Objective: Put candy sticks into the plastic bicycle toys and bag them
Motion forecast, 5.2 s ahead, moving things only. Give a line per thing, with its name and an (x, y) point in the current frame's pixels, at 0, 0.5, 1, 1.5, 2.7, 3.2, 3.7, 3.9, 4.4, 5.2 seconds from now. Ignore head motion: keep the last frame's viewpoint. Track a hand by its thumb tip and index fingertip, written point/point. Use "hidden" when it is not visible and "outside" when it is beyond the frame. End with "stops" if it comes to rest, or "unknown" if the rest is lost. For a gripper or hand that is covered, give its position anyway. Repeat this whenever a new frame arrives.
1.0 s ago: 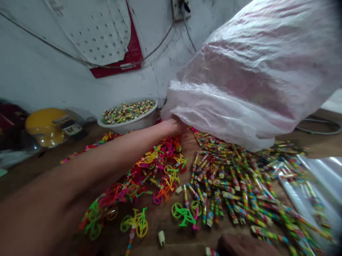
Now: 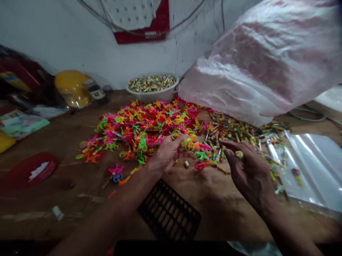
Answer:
orange toy bicycle with lime wheels: (186, 143) (193, 172) (188, 175) (192, 171) (180, 174) (191, 186) (195, 192) (196, 194) (202, 211) (175, 167)
orange toy bicycle with red and green wheels: hidden hidden (194, 170) (201, 169) (195, 174) (214, 174) stops
colorful wrapped candy stick: (235, 153) (206, 169) (203, 176) (209, 176) (204, 177) (197, 187) (201, 193) (203, 196) (194, 187) (183, 176)
left hand: (191, 137)/(190, 140) (192, 161)/(197, 161) (190, 165)/(194, 169) (191, 176)/(194, 169) (183, 177)/(182, 177) (190, 188)/(195, 190) (194, 193)/(199, 196) (196, 197)/(202, 199) (208, 210)/(208, 216) (178, 171)/(178, 163)
right hand: (226, 157)/(222, 148) (202, 170)/(198, 166) (201, 175)/(196, 174) (201, 177)/(199, 177) (204, 179)/(203, 171) (199, 189)/(197, 186) (207, 199)/(205, 192) (207, 204)/(205, 197) (217, 217)/(209, 217) (243, 186)/(240, 180)

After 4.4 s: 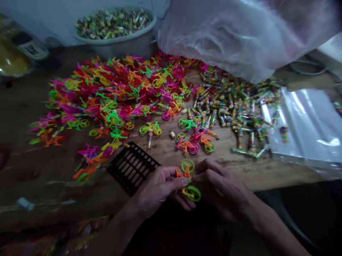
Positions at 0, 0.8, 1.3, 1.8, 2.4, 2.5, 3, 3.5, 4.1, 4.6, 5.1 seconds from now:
orange toy bicycle with lime wheels: (187, 179) (156, 138) (149, 143) stops
orange toy bicycle with pink and green wheels: (187, 146) (187, 146) (193, 137) (184, 144) (186, 152) (186, 155) (185, 157) (190, 160) (191, 161) (188, 155) (180, 170)
colorful wrapped candy stick: (179, 157) (164, 148) hidden hidden hidden hidden (160, 147) stops
colorful wrapped candy stick: hidden hidden hidden (200, 148) (213, 144) (209, 152) (197, 160) (197, 160) (196, 159) hidden hidden
left hand: (193, 179)/(193, 183) (160, 143)/(159, 134) (185, 136)/(191, 133) (188, 143)/(187, 149) (188, 151)/(189, 153) (187, 153)/(189, 156) (185, 155)/(191, 158) (190, 158)/(194, 161) (194, 155)/(194, 160) (188, 164)/(184, 160) (88, 151)/(99, 133)
right hand: (203, 184)/(193, 186) (231, 149)/(229, 143) (221, 157)/(216, 144) (202, 150)/(198, 143) (210, 150)/(209, 147) (208, 152)/(208, 151) (202, 162)/(198, 156) (205, 168)/(200, 160) (208, 169)/(202, 158) (194, 168)/(195, 162) (175, 184)/(176, 170)

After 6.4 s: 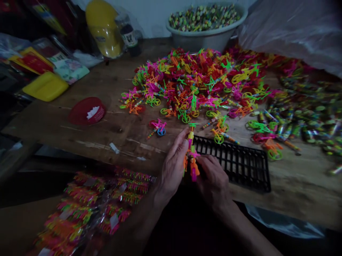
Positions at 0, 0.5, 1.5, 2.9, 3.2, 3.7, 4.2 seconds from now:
orange toy bicycle with lime wheels: (219, 134) (219, 134) (219, 134) (202, 136) (201, 138) (202, 133) (202, 127)
orange toy bicycle with pink and green wheels: (193, 168) (192, 160) hidden (190, 167) stops
colorful wrapped candy stick: (231, 139) (231, 139) (228, 133) hidden hidden hidden hidden
yellow toy bicycle with a pink wheel: (191, 139) (191, 137) (196, 132) (192, 130) hidden hidden hidden
left hand: (188, 141)/(190, 128) (201, 157)/(194, 124) (198, 145)/(202, 111) (193, 134)/(188, 114) (208, 117)/(215, 117) (206, 122)/(214, 122) (211, 130)/(203, 104)
right hand: (198, 167)/(192, 161) (198, 169)/(193, 170) (231, 138)/(227, 136) (201, 141)/(197, 142) (201, 139)/(197, 144) (205, 141)/(198, 135) (232, 128)/(229, 125)

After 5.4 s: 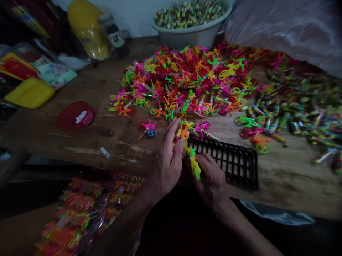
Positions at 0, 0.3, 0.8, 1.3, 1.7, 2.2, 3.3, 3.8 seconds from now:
yellow toy bicycle with green handlebars: (194, 164) (191, 164) (198, 162) (186, 164) (184, 164) (182, 157) (175, 152) (176, 151)
left hand: (185, 141)/(184, 120) (184, 140)/(183, 121) (184, 139)/(184, 120) (181, 138)/(182, 120) (180, 139)/(179, 121) (188, 159)/(178, 128) (184, 149)/(171, 129) (183, 148)/(173, 131)
right hand: (195, 165)/(189, 163) (196, 167)/(189, 166) (198, 166)/(192, 165) (193, 165)/(187, 167) (191, 164)/(186, 166) (189, 154)/(187, 153) (213, 138)/(213, 133) (211, 135)/(210, 140)

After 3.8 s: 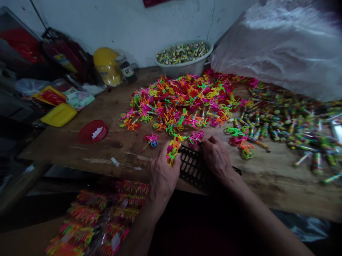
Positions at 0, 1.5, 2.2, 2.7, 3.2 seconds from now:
yellow toy bicycle with green handlebars: (172, 156) (172, 159) (172, 160) (173, 165) (173, 167)
left hand: (177, 154)/(169, 141) (176, 160)/(174, 137) (177, 158)/(169, 135) (175, 136)/(177, 125) (177, 130)/(183, 128)
right hand: (202, 143)/(202, 147) (180, 155)/(176, 155) (208, 142)/(208, 142) (200, 148)/(196, 144) (190, 145)/(187, 140)

